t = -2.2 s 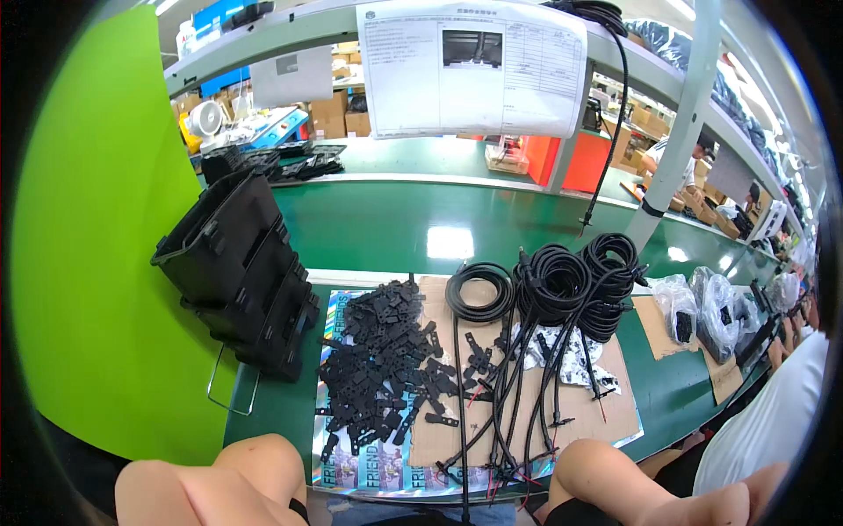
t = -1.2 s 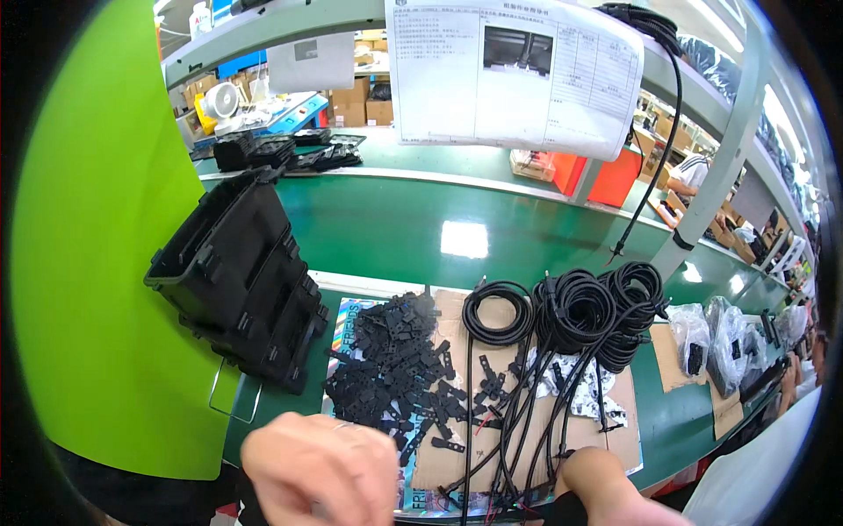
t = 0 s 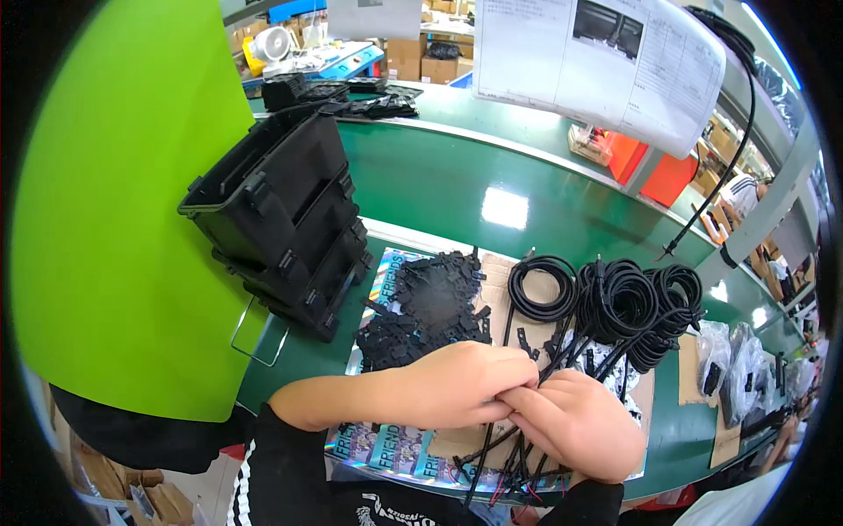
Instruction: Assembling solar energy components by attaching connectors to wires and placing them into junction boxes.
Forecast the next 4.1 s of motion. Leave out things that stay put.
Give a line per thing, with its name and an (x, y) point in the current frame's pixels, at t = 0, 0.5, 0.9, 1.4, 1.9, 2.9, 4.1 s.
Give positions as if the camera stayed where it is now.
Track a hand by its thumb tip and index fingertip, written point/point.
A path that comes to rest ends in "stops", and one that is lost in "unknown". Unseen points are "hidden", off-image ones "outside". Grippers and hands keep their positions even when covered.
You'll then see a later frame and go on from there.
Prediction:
left hand: (507, 406)/(523, 386) (436, 325)/(444, 309) (435, 333)/(444, 319) (434, 333)/(445, 316) (435, 335)/(442, 313) (435, 333)/(446, 315) (441, 336)/(449, 316)
right hand: (520, 423)/(509, 392) (512, 345)/(502, 323) (490, 346)/(483, 330) (479, 347)/(482, 328) (480, 344)/(483, 328) (483, 338)/(482, 327) (505, 323)/(500, 306)

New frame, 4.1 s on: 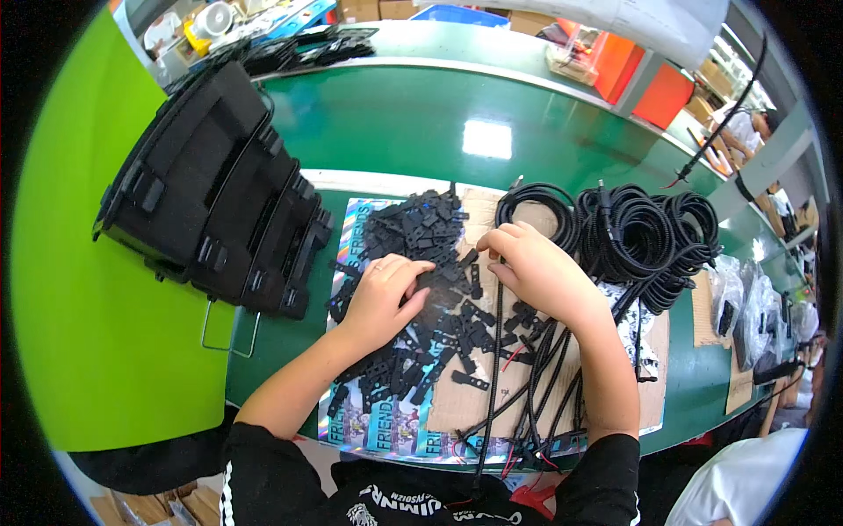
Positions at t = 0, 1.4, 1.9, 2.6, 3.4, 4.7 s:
left hand: (425, 292)/(431, 269) (431, 294)/(425, 283) (433, 303)/(437, 269) (426, 297)/(425, 289) stops
right hand: (497, 269)/(489, 250) (515, 279)/(512, 242) (514, 275)/(509, 243) (514, 275)/(510, 243) (508, 275)/(510, 252) (514, 272)/(509, 244)

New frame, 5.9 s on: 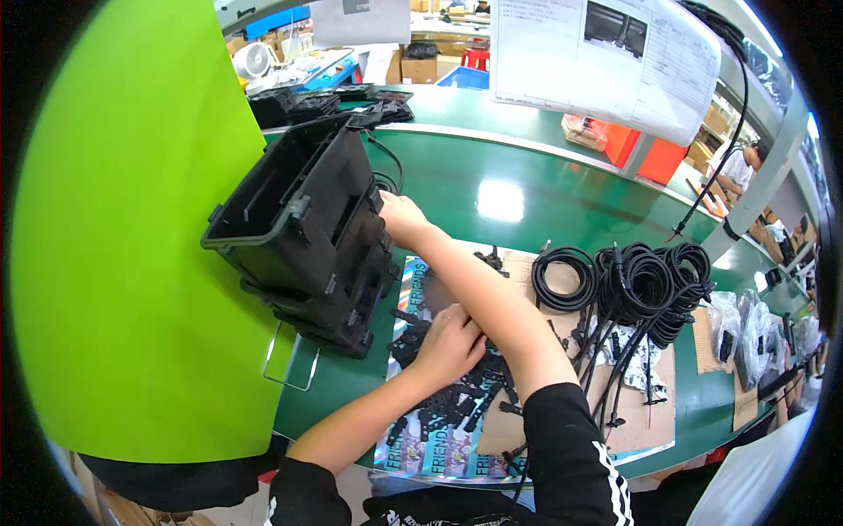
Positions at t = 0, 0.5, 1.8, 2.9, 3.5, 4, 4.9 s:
coiled black corrugated cable with red and black wires: (382, 184) (409, 195) (599, 298) (630, 375) (614, 292) (609, 296) (568, 285)
flat black plastic clip: hidden hidden hidden (545, 298) (552, 331) (545, 348) (525, 320)
left hand: (485, 335)/(483, 323) (486, 338)/(483, 322) (543, 456)/(551, 420) (467, 343)/(492, 343) (527, 348)/(537, 362) (522, 356)/(521, 373) (514, 317)/(502, 316)
right hand: (387, 229)/(367, 204) (390, 228)/(403, 213) (536, 256)/(558, 247) (548, 301)/(546, 301) (554, 339)/(542, 320) (539, 359)/(534, 335) (516, 334)/(522, 290)

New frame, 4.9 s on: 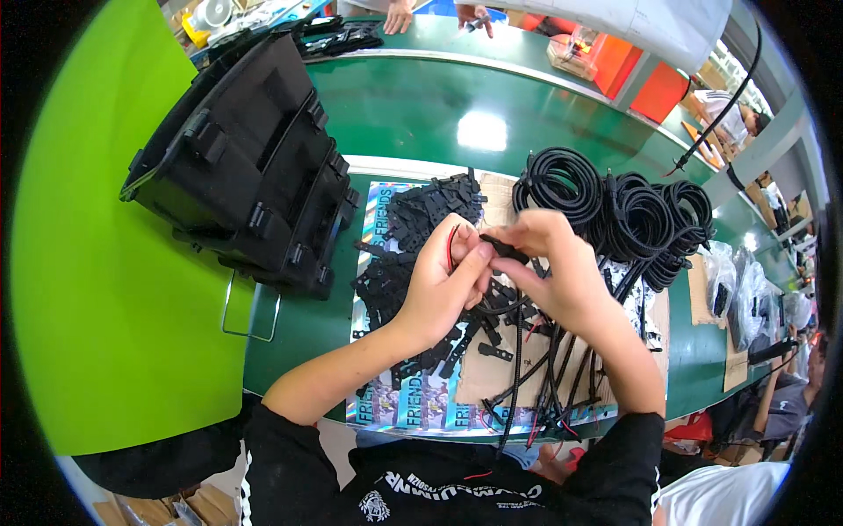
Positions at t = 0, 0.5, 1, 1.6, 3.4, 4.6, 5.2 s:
coiled black corrugated cable with red and black wires: (564, 181) (557, 172) (558, 175) (587, 200) (592, 218) (579, 213) (576, 213)
syringe of black glue: hidden (471, 47) (490, 91) (670, 358) (635, 358) stops
flat black plastic clip: (504, 250) (478, 226) (501, 246) (526, 310) (509, 355) (512, 395) (508, 398)
flat black plastic clip: hidden hidden hidden hidden (553, 354) (563, 372) (574, 367)
left hand: (491, 246)/(477, 244) (464, 212)/(453, 220) (490, 236)/(478, 244) (516, 299)/(502, 299) (516, 351)/(515, 344) (537, 380)/(542, 386) (540, 383)/(541, 384)
right hand: (494, 266)/(499, 213) (469, 52)/(460, 77) (480, 114)/(471, 120) (659, 395)/(645, 401) (553, 359)/(553, 350) (558, 381)/(570, 366) (569, 370)/(573, 355)

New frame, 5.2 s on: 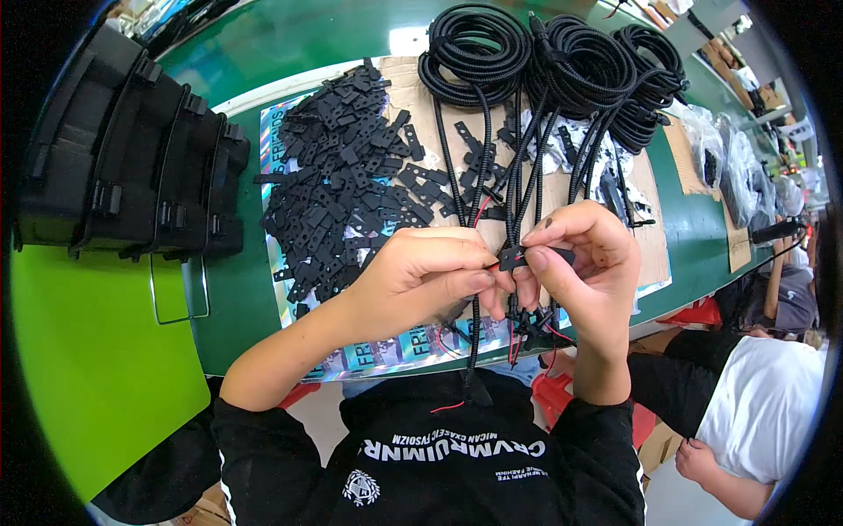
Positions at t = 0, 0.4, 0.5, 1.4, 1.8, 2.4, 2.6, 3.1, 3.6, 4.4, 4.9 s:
coiled black corrugated cable with red and black wires: (478, 46) (475, 48) (476, 46) (478, 46) (480, 48) (487, 51) (491, 52) (498, 53) (496, 55) stops
syringe of black glue: (618, 206) (618, 206) (618, 206) (618, 206) (618, 206) (618, 206) (618, 206) (618, 206) (618, 206) (618, 206) (631, 264)
flat black plastic clip: (452, 314) (472, 284) (477, 280) (500, 258) (508, 269) (487, 261) (484, 256) (480, 257) (485, 263) (488, 267) (489, 270)
flat black plastic clip: (533, 256) (525, 247) (527, 241) (525, 270) (517, 280) (489, 273) (488, 268) (484, 268) (489, 272) (490, 276) (492, 280)
left hand: (489, 287)/(498, 287) (488, 264)/(505, 253) (483, 273)/(496, 253) (484, 282)/(488, 255) (488, 292)/(496, 269) (467, 266)/(483, 237) (464, 261)/(483, 229) (464, 262)/(481, 228) (468, 267)/(486, 238) stops
right hand: (528, 261)/(528, 237) (513, 258)/(513, 236) (513, 250)/(514, 230) (512, 267)/(526, 270) (516, 272)/(531, 271) (603, 281)/(609, 234) (635, 314)/(623, 244) (612, 314)/(621, 234) (604, 305)/(610, 225) (599, 323)/(610, 238) (601, 336)/(607, 253)

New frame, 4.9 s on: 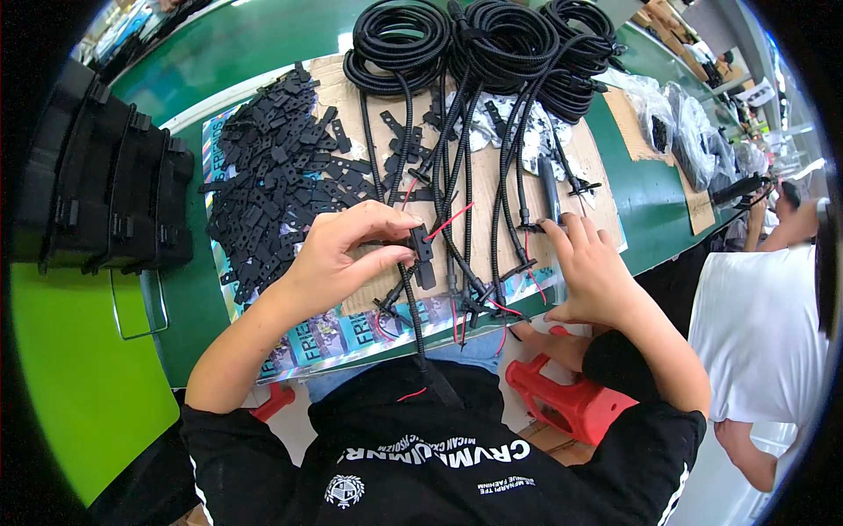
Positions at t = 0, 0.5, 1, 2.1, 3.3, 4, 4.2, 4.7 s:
coiled black corrugated cable with red and black wires: (402, 37) (398, 41) (385, 41) (382, 44) (387, 49) (383, 48) (383, 49) (409, 38)
syringe of black glue: (556, 217) (615, 220) (507, 300) (486, 312) (435, 332) (443, 342) (431, 335) (591, 213)
flat black plastic clip: (420, 250) (418, 241) (426, 235) (428, 234) (426, 229) (428, 231) (430, 241) hidden
flat black plastic clip: (424, 259) (423, 251) (430, 249) (434, 246) (430, 239) (433, 244) (436, 253) hidden
left hand: (399, 254)/(412, 224) (401, 248)/(412, 211) (404, 246)/(412, 206) (411, 250)/(411, 211) (408, 243)/(408, 206) (410, 250)/(410, 211) (413, 258)/(417, 229) (428, 329)/(470, 246)
right hand: (559, 310)/(552, 224) (632, 343)/(619, 192) (703, 384)/(571, 305) (661, 440)/(550, 330) (576, 488)/(481, 344) (575, 507)/(498, 362) (580, 478)/(515, 334) (655, 313)/(588, 202)

